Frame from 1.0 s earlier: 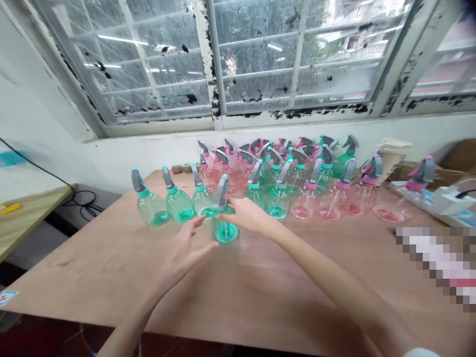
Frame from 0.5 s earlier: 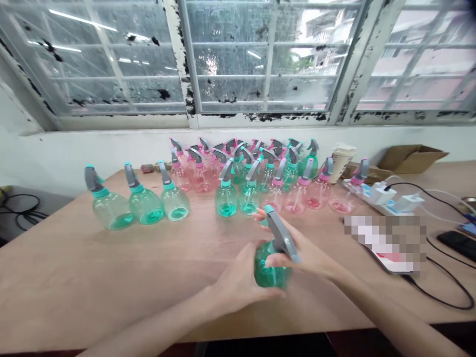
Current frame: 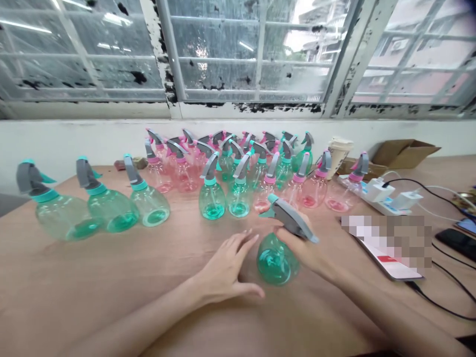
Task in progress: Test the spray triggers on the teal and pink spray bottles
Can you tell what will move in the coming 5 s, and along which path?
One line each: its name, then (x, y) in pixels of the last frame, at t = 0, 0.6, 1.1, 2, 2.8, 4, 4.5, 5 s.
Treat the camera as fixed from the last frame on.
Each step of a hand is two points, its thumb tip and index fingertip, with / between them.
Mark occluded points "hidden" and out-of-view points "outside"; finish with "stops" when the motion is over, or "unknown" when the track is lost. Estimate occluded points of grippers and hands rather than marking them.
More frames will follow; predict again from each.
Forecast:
teal spray bottle: (280, 250) (260, 227) (263, 222) (262, 226) stops
left hand: (267, 299)/(260, 237) (240, 259)/(239, 240) (239, 257)/(239, 239) (239, 257)/(239, 240) (238, 257)/(239, 239) (238, 257)/(239, 239) (238, 257)/(240, 239) (249, 268)/(242, 230)
right hand: (277, 229)/(262, 212) (252, 210)/(254, 212) (253, 212)/(244, 200) (249, 212)/(246, 205) (257, 215)/(245, 201) (256, 212)/(248, 201) (256, 210)/(260, 216) (251, 219)/(248, 199)

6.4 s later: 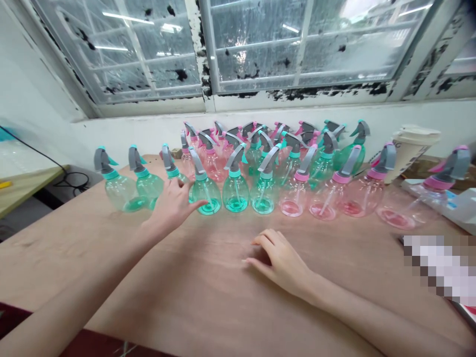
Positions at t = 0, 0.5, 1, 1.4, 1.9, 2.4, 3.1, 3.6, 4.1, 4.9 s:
teal spray bottle: (236, 187) (236, 187) (236, 185) (241, 210) (292, 237) (300, 242) (303, 234) stops
left hand: (205, 196)/(194, 182) (206, 193)/(193, 176) (241, 189)/(226, 177) (252, 217)/(225, 201) (302, 257)/(274, 230) (287, 274)/(288, 236) (264, 246)/(271, 231) (263, 249)/(269, 234) (265, 254)/(271, 234) (265, 254)/(271, 234)
right hand: (250, 259)/(253, 250) (248, 262)/(253, 254) (252, 252)/(257, 245) (258, 243)/(265, 222) (269, 221)/(282, 186) (291, 218)/(276, 197) (288, 209)/(280, 202) stops

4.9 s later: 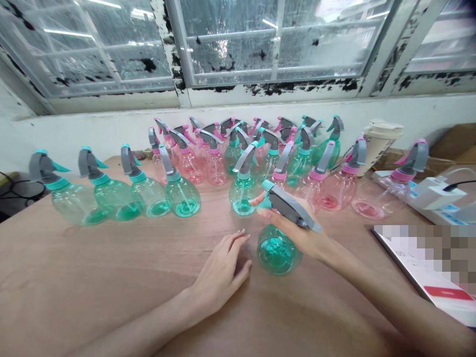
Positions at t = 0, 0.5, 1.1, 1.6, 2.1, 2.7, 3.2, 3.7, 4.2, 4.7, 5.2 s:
teal spray bottle: (280, 240) (280, 240) (280, 241) (282, 243) (280, 242) (284, 245) (276, 252) (226, 230) (215, 204) (215, 192) (220, 190)
left hand: (245, 262)/(251, 240) (245, 262)/(251, 239) (246, 262)/(252, 239) (246, 262)/(252, 240) (246, 262)/(252, 239) (251, 256)/(252, 239) (271, 273)/(256, 228) (225, 237)/(212, 217) (215, 208)/(200, 198) (213, 197)/(199, 189) (222, 199)/(208, 185)
right hand: (261, 214)/(257, 208) (260, 214)/(254, 197) (262, 215)/(255, 190) (261, 216)/(262, 213) (265, 217)/(251, 197) (258, 215)/(253, 203) (249, 227)/(252, 199) (248, 250)/(249, 220) (249, 247)/(256, 248) (243, 251)/(255, 252) (241, 250)/(252, 253)

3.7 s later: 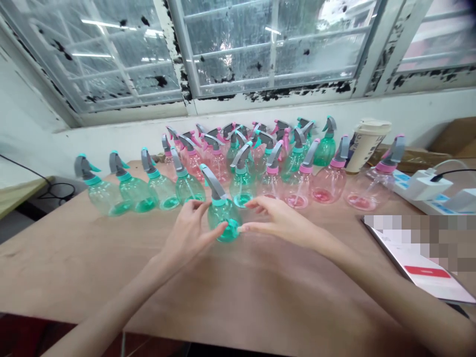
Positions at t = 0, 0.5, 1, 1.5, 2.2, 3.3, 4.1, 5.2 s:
teal spray bottle: (222, 212) (216, 194) (216, 185) (219, 182) stops
pale teal spray bottle: (242, 183) (242, 183) (242, 183) (242, 183) (243, 194) (272, 219) (272, 217) (270, 222)
left hand: (224, 221)/(213, 206) (217, 199)/(204, 192) (215, 190)/(203, 185) (222, 191)/(211, 180) (250, 198)/(226, 191) (241, 229)/(243, 221) (242, 238)/(245, 228) (245, 243)/(248, 224)
right hand: (241, 229)/(244, 207) (245, 232)/(252, 233) (241, 236)/(251, 238) (239, 235)/(249, 238) (253, 208)/(262, 199) (266, 202)/(249, 182) (261, 193)/(259, 201) (254, 202)/(250, 198)

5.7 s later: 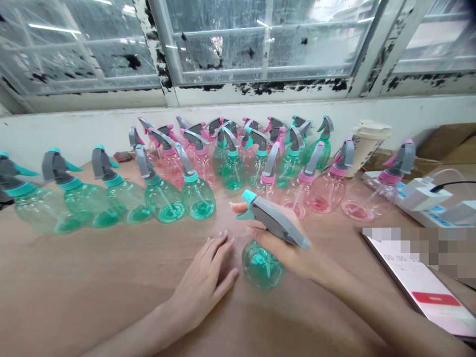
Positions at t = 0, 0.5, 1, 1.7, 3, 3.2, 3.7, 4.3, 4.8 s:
pale teal spray bottle: (264, 254) (267, 253) (266, 252) (268, 245) (269, 245) (269, 245) (270, 249) (245, 242) (227, 203)
left hand: (234, 269)/(236, 242) (234, 269)/(236, 244) (235, 270)/(237, 244) (235, 270)/(237, 244) (236, 270)/(237, 244) (235, 269)/(236, 243) (247, 280)/(240, 239) (246, 254)/(233, 222) (232, 214)/(214, 189)
right hand: (251, 231)/(241, 220) (246, 227)/(243, 222) (248, 228)/(239, 217) (248, 219)/(244, 204) (251, 218)/(242, 208) (253, 218)/(245, 201) (245, 220)/(246, 209) (234, 271)/(229, 197) (275, 193)/(283, 187)

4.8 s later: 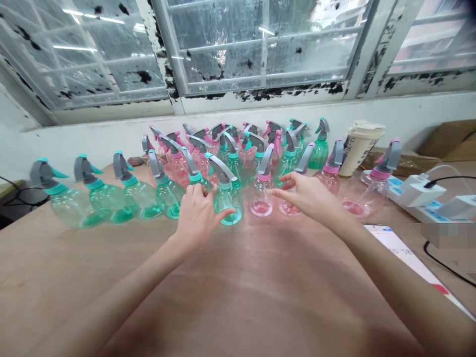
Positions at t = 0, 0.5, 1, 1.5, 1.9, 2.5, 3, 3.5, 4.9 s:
pink spray bottle: (262, 192) (262, 192) (262, 197) (260, 246) (261, 246) (256, 250) (253, 241) stops
left hand: (232, 209)/(216, 187) (235, 200)/(219, 178) (228, 221)/(221, 204) (272, 276)/(260, 222) (273, 278)/(259, 229) (268, 286)/(254, 232) (232, 247)/(234, 227) (229, 249)/(234, 229) (234, 253)/(234, 233)
right hand: (269, 190)/(278, 185) (254, 197)/(271, 171) (257, 205)/(268, 188) (281, 259)/(256, 234) (264, 261)/(243, 207) (242, 225)/(233, 215) (247, 229)/(237, 223) (235, 230)/(233, 220) (241, 218)/(249, 222)

